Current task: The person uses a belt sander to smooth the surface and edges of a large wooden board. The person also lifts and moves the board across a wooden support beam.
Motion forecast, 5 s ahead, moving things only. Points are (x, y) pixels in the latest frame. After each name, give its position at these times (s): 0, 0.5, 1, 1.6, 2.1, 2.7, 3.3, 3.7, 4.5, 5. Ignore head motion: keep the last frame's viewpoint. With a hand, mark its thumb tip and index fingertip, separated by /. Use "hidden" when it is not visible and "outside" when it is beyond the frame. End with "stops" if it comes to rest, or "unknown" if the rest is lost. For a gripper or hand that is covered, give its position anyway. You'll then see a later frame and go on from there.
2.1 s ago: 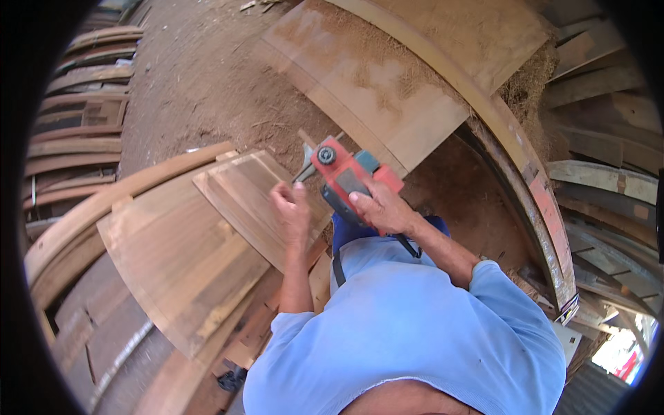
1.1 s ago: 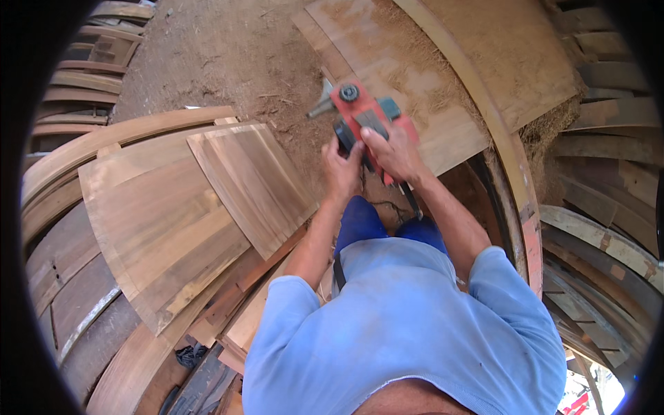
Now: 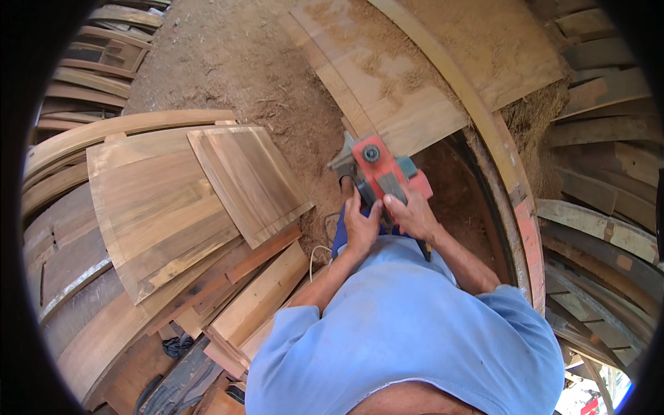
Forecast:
red and teal electric planer/sander: (384, 176) (353, 126) (301, 50) (322, 74) (375, 161) (322, 76) (370, 158) (329, 92) (325, 85) (299, 50)
left hand: (380, 203)/(358, 185) (351, 150)/(337, 139) (288, 64)/(295, 64) (309, 92)/(308, 88) (371, 186)/(357, 173) (312, 90)/(312, 88) (365, 181)/(351, 168) (328, 118)/(312, 111) (325, 110)/(309, 101) (298, 71)/(290, 67)
right hand: (384, 199)/(390, 197) (349, 138)/(362, 146) (289, 52)/(294, 56) (312, 74)/(318, 84) (377, 178)/(379, 178) (317, 71)/(323, 86) (369, 173)/(378, 179) (320, 94)/(336, 109) (315, 86)/(330, 99) (289, 54)/(299, 55)

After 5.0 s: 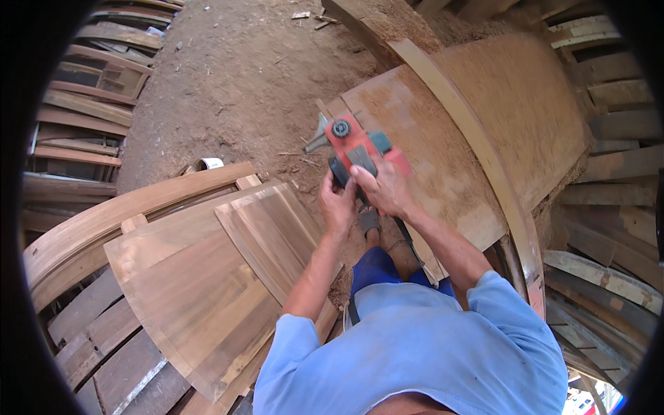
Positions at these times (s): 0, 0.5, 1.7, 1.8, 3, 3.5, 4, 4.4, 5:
red and teal electric planer/sander: (356, 155) (359, 156) (341, 127) (339, 124) (410, 248) (352, 148) (347, 137) (397, 224) (335, 124)
left hand: (354, 177)/(340, 164) (353, 174)/(342, 165) (335, 143)/(327, 138) (334, 141)/(327, 136) (403, 262)/(389, 250) (349, 167)/(334, 161) (343, 160)/(331, 153) (391, 245)/(376, 230) (330, 145)/(321, 141)
right hand: (353, 173)/(360, 167) (352, 173)/(364, 168) (336, 130)/(338, 133) (334, 129)/(336, 131) (413, 273)/(418, 267) (348, 161)/(364, 168) (344, 154)/(356, 155) (398, 250)/(402, 240) (326, 140)/(343, 143)

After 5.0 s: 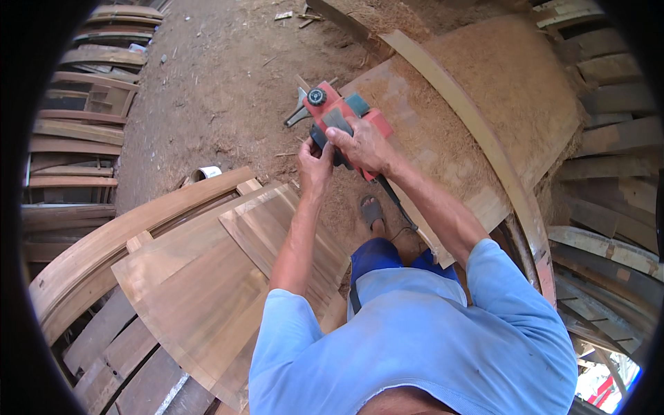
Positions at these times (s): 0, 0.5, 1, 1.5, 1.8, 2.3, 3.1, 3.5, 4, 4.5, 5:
red and teal electric planer/sander: (335, 119) (372, 230) (423, 279) (450, 286) (446, 285) (419, 280) (421, 288) (420, 287) (418, 281) (419, 270) (417, 273)
left hand: (331, 141)/(322, 138) (364, 249)/(353, 243) (405, 233)/(404, 201) (444, 269)/(468, 255) (488, 203)/(507, 178) (495, 191)/(512, 160) (507, 182)/(520, 150) (507, 177)/(520, 147) (501, 185)/(515, 155) (503, 195)/(516, 165) (498, 194)/(514, 168)
right hand: (330, 136)/(345, 138) (369, 254)/(379, 250) (408, 285)/(414, 281) (459, 285)/(447, 288) (455, 286)/(447, 285) (425, 278)/(419, 276) (430, 287)/(426, 285) (429, 286)/(424, 284) (425, 278)/(417, 275) (427, 270)/(421, 268) (424, 270)/(421, 268)

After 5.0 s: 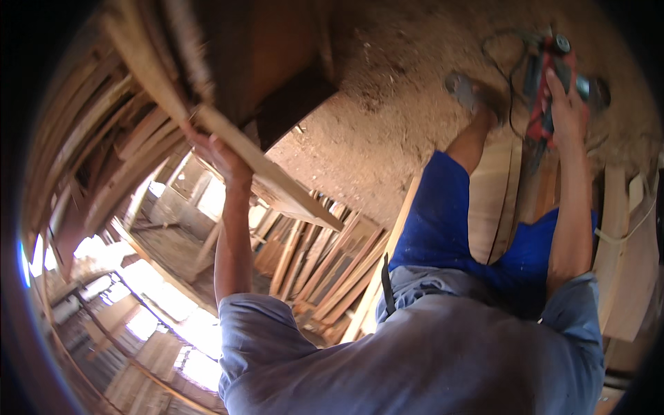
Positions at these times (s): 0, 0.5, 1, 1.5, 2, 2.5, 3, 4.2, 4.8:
red and teal electric planer/sander: (554, 89) (507, 117) (435, 181) (364, 221) (339, 244) (348, 213) (314, 211) (295, 222) (379, 226)
left hand: (214, 133)/(186, 118) (244, 99)/(202, 95) (357, 212)/(328, 198) (353, 218)/(350, 217) (374, 251)/(379, 229) (389, 218)/(392, 208) (340, 210)/(349, 204) (309, 220)/(322, 212) (390, 232)/(382, 219)
right hand: (549, 74)/(551, 70) (492, 124)/(505, 91) (423, 193)/(428, 152) (360, 237)/(379, 215) (328, 285)/(345, 265) (338, 269)/(362, 232) (303, 249)/(320, 224) (291, 247)/(299, 231) (366, 272)/(387, 246)

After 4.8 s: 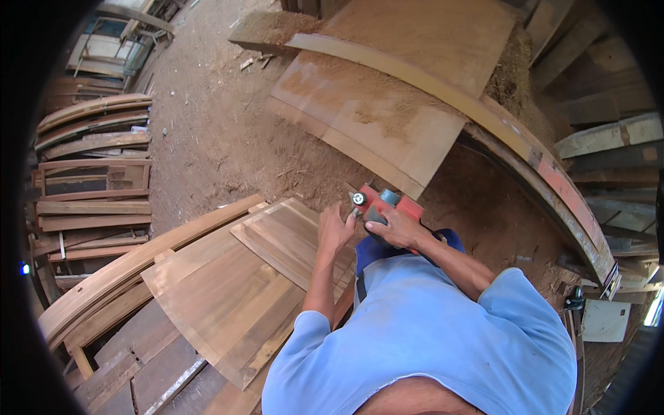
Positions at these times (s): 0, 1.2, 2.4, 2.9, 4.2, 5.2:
red and teal electric planer/sander: (382, 211) (472, 250) (480, 250) (484, 235) hidden hidden
large wooden board: (394, 78) (402, 70) (374, 67) (371, 58) (395, 70) (393, 73)
left hand: (355, 217)/(341, 205) (336, 142)/(339, 143) (311, 149)/(317, 146) (306, 150)/(311, 147) (358, 140)/(359, 139) (327, 126)/(329, 126)
right hand: (368, 225)/(380, 223) (486, 240)/(477, 250) (485, 235)/(491, 234) (477, 237)/(479, 236) (464, 197)/(463, 201) (436, 191)/(437, 198)

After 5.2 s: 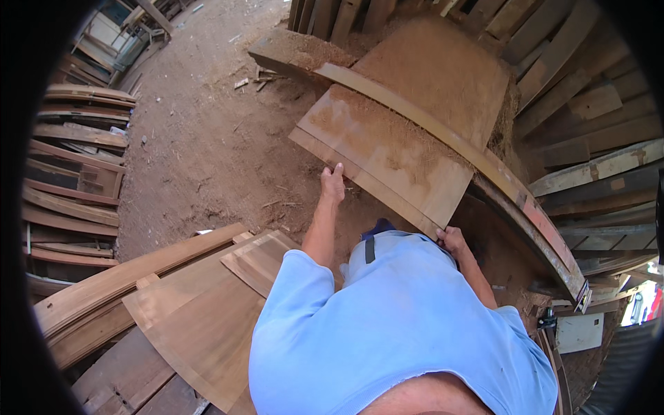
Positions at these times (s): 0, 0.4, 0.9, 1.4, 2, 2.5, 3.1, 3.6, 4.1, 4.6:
red and teal electric planer/sander: hidden hidden hidden hidden (477, 262) (477, 262) (477, 262) (477, 262) (472, 265) (457, 261)
large wooden board: (410, 119) (411, 123) (414, 119) (410, 122) (436, 132) stops
left hand: (339, 161)/(339, 161) (347, 164)/(347, 165) (354, 168)/(355, 171) (380, 196)/(360, 180) (442, 184)/(445, 154) (447, 164)/(443, 134) (453, 162)/(448, 133) (438, 156)/(434, 126) (444, 185)/(446, 154) (454, 188)/(455, 158)
right hand: (435, 230)/(435, 236) (438, 230)/(441, 239) (440, 228)/(444, 239) (437, 228)/(438, 237) (432, 303)/(439, 303) (419, 310)/(418, 317) (423, 313)/(421, 318) (426, 298)/(432, 300) (456, 263)/(464, 261) (454, 269)/(453, 267)

